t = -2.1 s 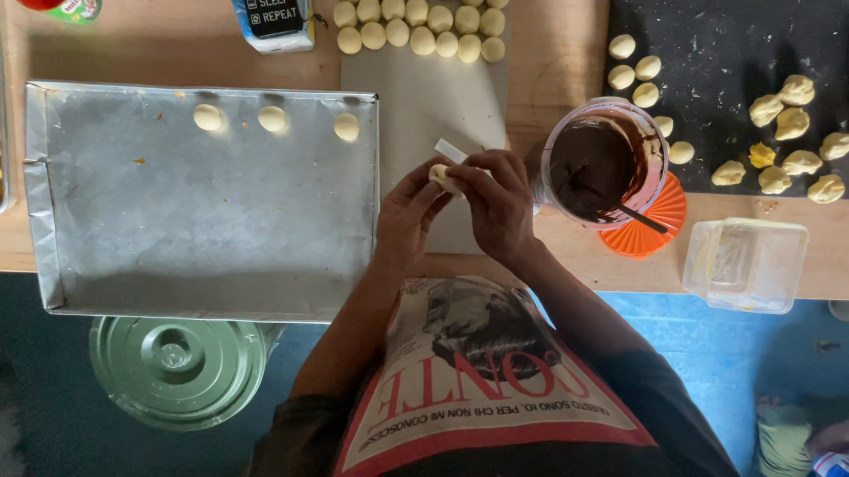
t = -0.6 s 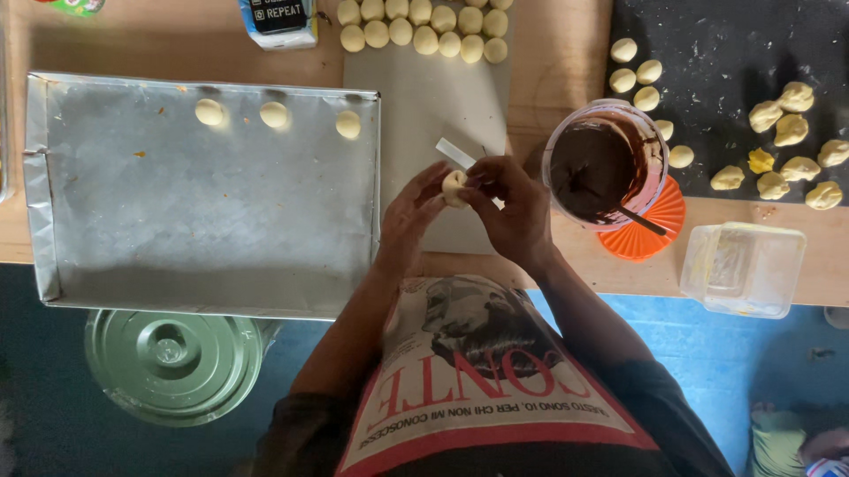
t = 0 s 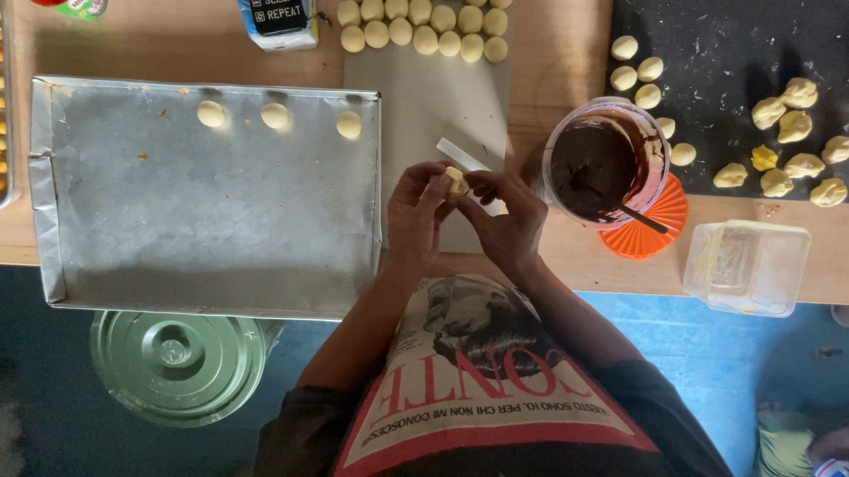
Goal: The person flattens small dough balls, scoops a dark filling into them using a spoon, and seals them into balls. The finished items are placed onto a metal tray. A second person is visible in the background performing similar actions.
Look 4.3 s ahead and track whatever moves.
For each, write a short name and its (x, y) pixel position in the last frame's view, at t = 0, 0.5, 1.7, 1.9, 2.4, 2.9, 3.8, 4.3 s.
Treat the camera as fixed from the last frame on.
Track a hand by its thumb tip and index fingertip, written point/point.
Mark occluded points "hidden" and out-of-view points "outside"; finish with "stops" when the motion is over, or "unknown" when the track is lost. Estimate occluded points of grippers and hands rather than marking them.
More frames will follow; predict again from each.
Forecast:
filled dough ball: (455, 182) (452, 189) (443, 200) (443, 198) (443, 205) (427, 201) (281, 169) (43, 107)
left hand: (446, 176)/(441, 171) (445, 195)/(427, 139) (409, 156)/(459, 158) (426, 163)/(467, 162) (446, 175)/(461, 161) (415, 167)/(447, 157) (274, 163)/(281, 153) (62, 108)/(25, 94)
right hand: (452, 195)/(469, 178) (453, 193)/(457, 173) (448, 208)/(456, 202) (458, 203)/(455, 192) (449, 205)/(441, 209) (439, 197)/(430, 199) (317, 183)/(279, 155) (369, 170)/(356, 151)

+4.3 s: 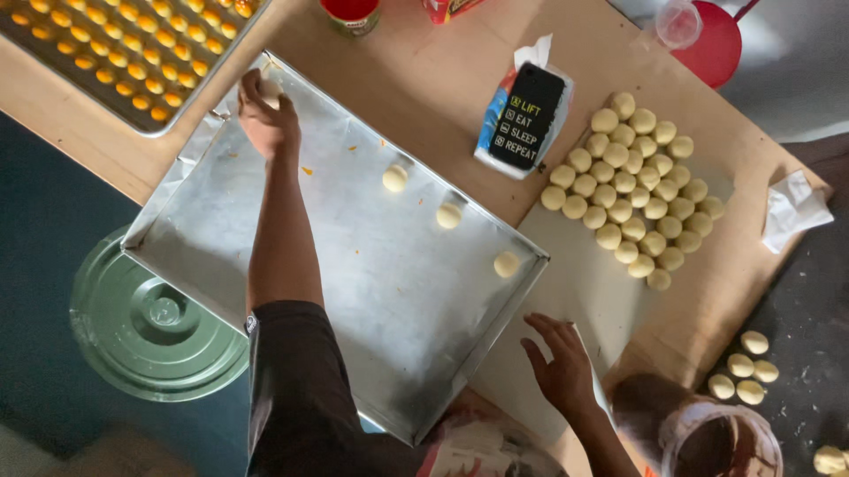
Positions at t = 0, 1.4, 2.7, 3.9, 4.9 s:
filled dough ball: (268, 91) (287, 95) stops
filled dough ball: (622, 105) (635, 111) (562, 380) (588, 427) (659, 451)
white rolling pin: (593, 374) (593, 374) (568, 346) (581, 380) (581, 380)
left hand: (279, 98)/(261, 73) (627, 109)/(641, 90) (593, 347)/(592, 300) (588, 415)/(582, 375) (645, 426)/(639, 421)
right hand: (526, 342)/(526, 319) (601, 377)/(604, 363) (590, 351)/(611, 326) (606, 428)/(611, 401) outside

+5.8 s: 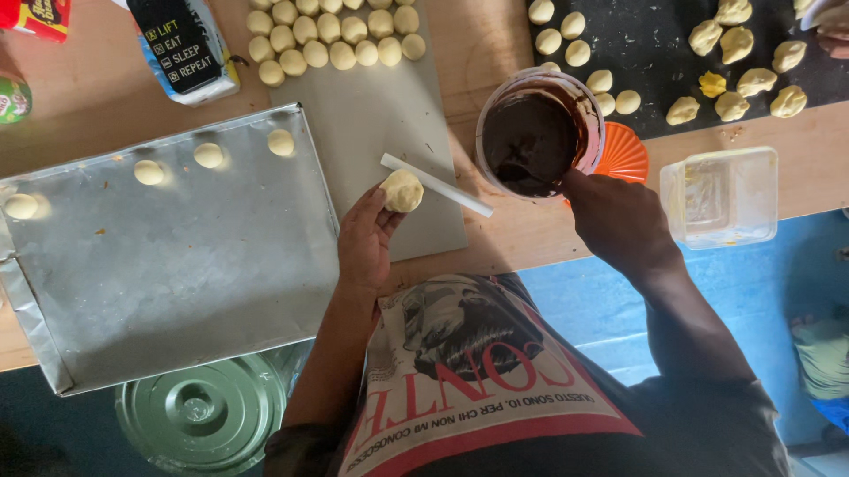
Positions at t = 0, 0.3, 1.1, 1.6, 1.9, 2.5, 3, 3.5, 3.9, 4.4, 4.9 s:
filled dough ball: (402, 191) (416, 198) (483, 192) (462, 192) (466, 185) (442, 213) (405, 218) (371, 193) (364, 194) (380, 214) (374, 220)
metal spoon: (545, 182) (553, 194) (522, 194) (510, 193) (535, 186) (545, 179) stops
left hand: (381, 193)/(391, 182) (397, 195)/(404, 181) (445, 185)/(468, 175) (429, 177)/(455, 172) (432, 169)/(458, 166) (431, 223)/(440, 189) (383, 240)/(388, 213) (362, 211)/(363, 187) (348, 197)/(347, 178) (365, 213)/(370, 191) (349, 216)/(366, 213)
right hand: (588, 195)/(574, 194) (577, 203)/(574, 208) (555, 203)/(551, 199) (547, 199)/(534, 198) (564, 196)/(551, 202) (472, 195)/(451, 191) (433, 185)/(430, 183) (381, 194)/(376, 199) (370, 232)/(364, 216) (384, 200)/(386, 193) (394, 221)/(396, 192)

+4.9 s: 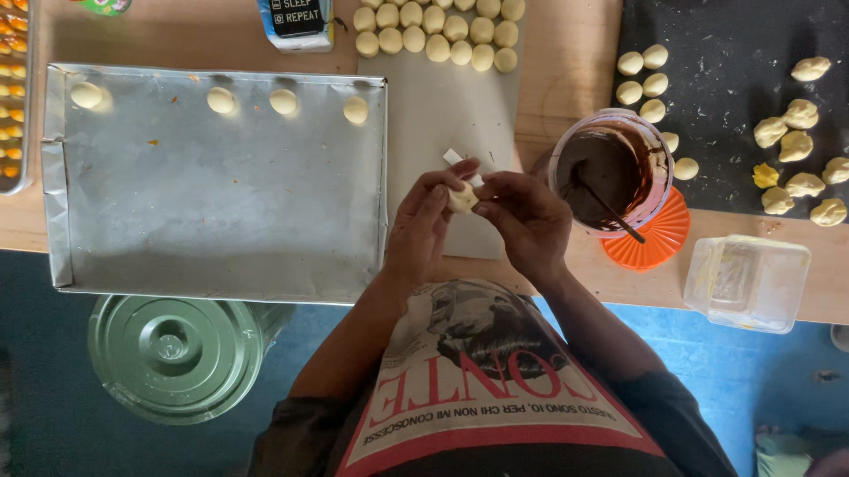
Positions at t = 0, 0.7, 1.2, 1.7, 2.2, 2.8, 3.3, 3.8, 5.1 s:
filled dough ball: (462, 197) (454, 211) (447, 201) (450, 206) (442, 195) (418, 197) (201, 130) (152, 107) (155, 99)
left hand: (441, 187)/(458, 188) (459, 220)/(463, 157) (425, 168)/(472, 158) (418, 172)/(470, 164) (419, 175)/(457, 156) (402, 180)/(433, 182) (202, 119)/(181, 116) (166, 107)/(130, 101) (216, 93)/(197, 79)
right hand: (478, 205)/(490, 178) (461, 208)/(459, 213) (451, 222)/(454, 191) (461, 205)/(455, 209) (446, 214)/(446, 193) (420, 193)/(413, 199) (378, 188)/(359, 162) (400, 187)/(391, 171) (414, 189)/(406, 173)

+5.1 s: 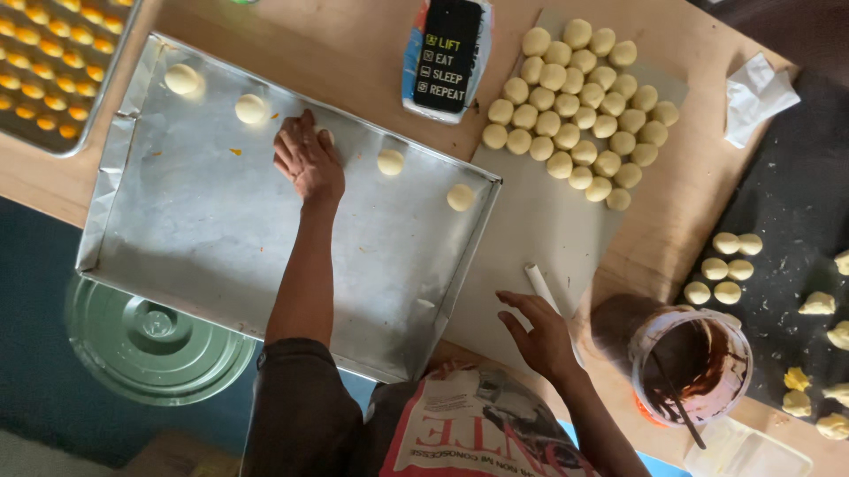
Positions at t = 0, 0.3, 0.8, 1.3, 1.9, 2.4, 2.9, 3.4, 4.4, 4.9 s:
filled dough ball: (577, 33) (577, 33) hidden hidden (548, 206) (513, 272) (526, 327) (521, 308) (553, 350) (526, 342)
small dough ball: (602, 41) (602, 41) (602, 41) (587, 119) (569, 214) (559, 209) stops
small dough ball: (624, 53) (624, 53) (624, 53) (617, 60) (586, 217) stops
white rolling pin: (553, 311) (553, 311) (553, 311) (553, 311) (553, 311) (558, 307) (532, 342) (535, 307) (561, 301) (561, 301)
metal spoon: (679, 404) (679, 404) (679, 404) (679, 404) (679, 404) (679, 404) (679, 404) (679, 404) (679, 404) (676, 376)
left hand: (324, 130)/(311, 112) (401, 120)/(396, 95) (600, 36)/(623, 17) (625, 58)/(623, 46) (568, 233)/(601, 190) (525, 291)/(519, 265) (526, 367)/(536, 329) (545, 322)/(541, 270) (555, 360)/(551, 321) (567, 365)/(575, 343)
right hand: (501, 313)/(498, 294) (512, 310)/(510, 293) (546, 309)/(545, 294) (560, 304)/(555, 292) (556, 334)/(558, 317) (561, 337)/(575, 317) (549, 358)/(545, 344) (543, 302)/(574, 277) (571, 378)/(581, 378) (696, 398)/(702, 397)

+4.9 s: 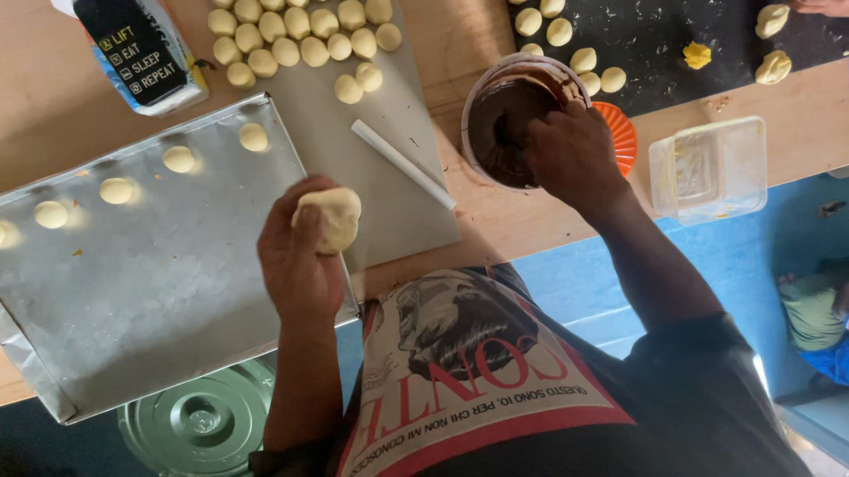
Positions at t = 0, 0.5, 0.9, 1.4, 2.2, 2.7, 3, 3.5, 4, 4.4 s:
filled dough ball: (330, 219) (377, 224) (400, 226) (423, 205) (457, 178) (451, 173) (442, 188) (404, 226) (368, 207) (382, 207)
metal spoon: (521, 143) (550, 146) (548, 177) (554, 178) (512, 173) (552, 149) (550, 150) (545, 163) stops
left hand: (305, 208)/(309, 186) (355, 222)/(366, 209) (383, 222)/(391, 209) (406, 203)/(410, 192) (412, 171)/(445, 157) (413, 165)/(441, 154) (417, 195)/(430, 168) (384, 246)/(383, 216) (347, 226)/(353, 196) (367, 222)/(359, 195)
right hand: (534, 147)/(540, 142) (604, 150)/(581, 145) (586, 184)/(581, 187) (590, 185)/(578, 191) (559, 184)/(546, 178) (587, 169)/(573, 166) (555, 162)/(561, 143) (422, 198)/(419, 198) (372, 222)/(366, 217) (394, 221)/(374, 202)

